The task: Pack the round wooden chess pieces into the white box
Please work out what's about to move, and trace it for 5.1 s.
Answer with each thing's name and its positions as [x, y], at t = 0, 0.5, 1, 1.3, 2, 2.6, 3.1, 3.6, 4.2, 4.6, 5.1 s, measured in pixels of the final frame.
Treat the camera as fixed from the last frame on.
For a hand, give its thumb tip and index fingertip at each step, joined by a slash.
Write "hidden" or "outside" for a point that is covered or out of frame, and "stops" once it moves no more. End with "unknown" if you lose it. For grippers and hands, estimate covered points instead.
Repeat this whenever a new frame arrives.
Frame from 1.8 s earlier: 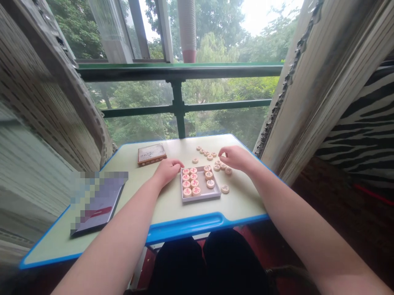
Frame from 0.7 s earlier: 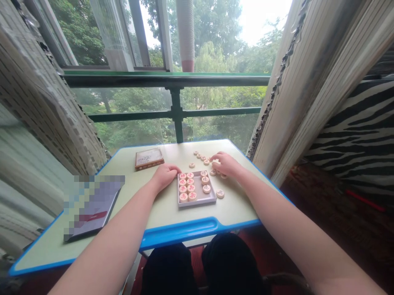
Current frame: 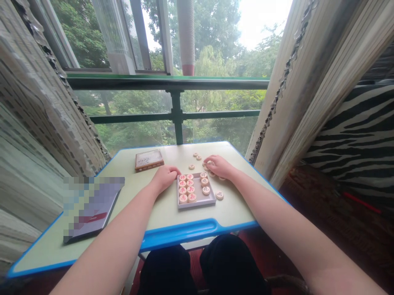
round wooden chess piece: [219, 173] [219, 173] [219, 173] [219, 173] [219, 173] [219, 173] [219, 173] [219, 173] [219, 172] [217, 171] [210, 170]
left hand: [174, 175]/[181, 176] [174, 174]/[181, 176] [174, 174]/[180, 176] [173, 173]/[179, 175] [173, 173]/[178, 175] [173, 173]/[178, 175] [174, 166]/[178, 169] stops
right hand: [205, 164]/[201, 162] [208, 163]/[204, 158] [209, 164]/[204, 161] [210, 162]/[207, 165] [218, 165]/[215, 163] [220, 163]/[217, 164] [221, 160]/[218, 161] [222, 162]/[216, 163] [220, 167]/[217, 167] [221, 175]/[218, 173] [213, 169]/[207, 165]

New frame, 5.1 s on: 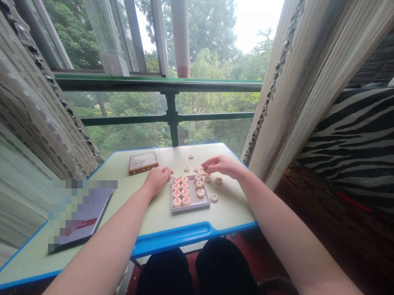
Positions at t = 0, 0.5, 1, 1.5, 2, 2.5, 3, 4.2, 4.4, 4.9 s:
round wooden chess piece: [205, 171] [200, 182] [201, 191] stops
right hand: [208, 171]/[202, 166] [202, 188]/[202, 179] [201, 198]/[206, 187] [202, 196]/[206, 188] [201, 194]/[207, 187] [211, 167]/[210, 168] [217, 167]/[211, 166] [222, 185]/[217, 179] [221, 186]/[214, 179] [218, 185]/[215, 179]

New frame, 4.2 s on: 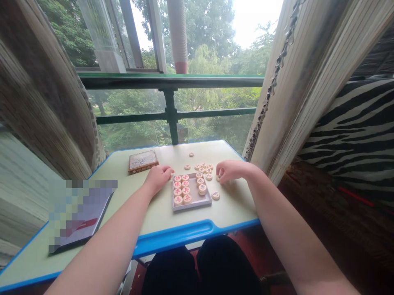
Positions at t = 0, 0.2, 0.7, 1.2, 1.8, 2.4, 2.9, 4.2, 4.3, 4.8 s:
round wooden chess piece: [219, 178] [218, 177] [218, 179] [204, 196] stops
right hand: [223, 183]/[218, 177] [222, 184]/[216, 177] [219, 183]/[216, 177] [210, 204]/[204, 194] [207, 202]/[203, 194] [206, 196]/[201, 197] [203, 190]/[200, 193] [206, 164]/[203, 165] [206, 165]/[203, 166] [204, 160]/[203, 157]

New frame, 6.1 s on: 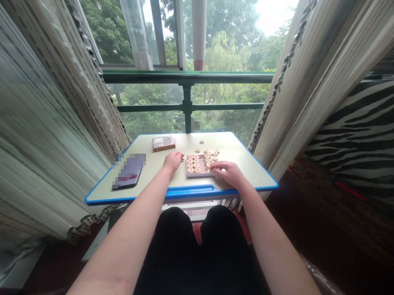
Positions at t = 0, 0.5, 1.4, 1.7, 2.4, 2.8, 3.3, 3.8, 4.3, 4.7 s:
round wooden chess piece: [220, 168] [220, 168] [220, 168] [220, 168] [220, 168] [220, 168] [220, 165] [207, 152] [203, 154] [203, 156]
right hand: [214, 169]/[210, 167] [214, 171]/[209, 167] [213, 170]/[210, 170] [213, 170]/[210, 171] [221, 168]/[218, 161] [221, 167]/[219, 164] [220, 167]/[217, 163] [208, 157]/[207, 153] [203, 159]/[202, 156] [203, 160]/[203, 158]

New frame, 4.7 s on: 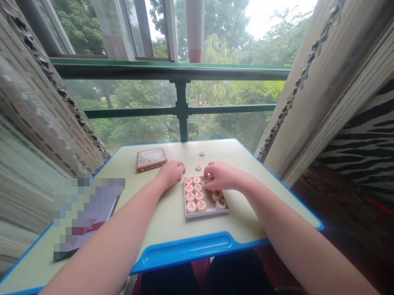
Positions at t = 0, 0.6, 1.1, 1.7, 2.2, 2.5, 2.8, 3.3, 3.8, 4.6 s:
right hand: [206, 185]/[205, 181] [207, 186]/[202, 183] [207, 186]/[202, 182] [208, 185]/[202, 182] [209, 184]/[204, 178] [216, 172]/[211, 171] [225, 162]/[221, 160] [222, 168]/[215, 167] [228, 166]/[223, 162] [220, 164]/[213, 163]

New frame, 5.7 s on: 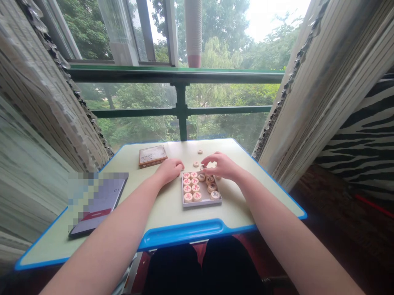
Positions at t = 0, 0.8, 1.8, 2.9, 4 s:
round wooden chess piece: [218, 177] hidden [218, 176] [221, 175] [204, 179]
right hand: [205, 169]/[202, 165] [201, 178]/[200, 174] [218, 181]/[218, 174] [224, 178]/[220, 173] [207, 184]/[201, 178]

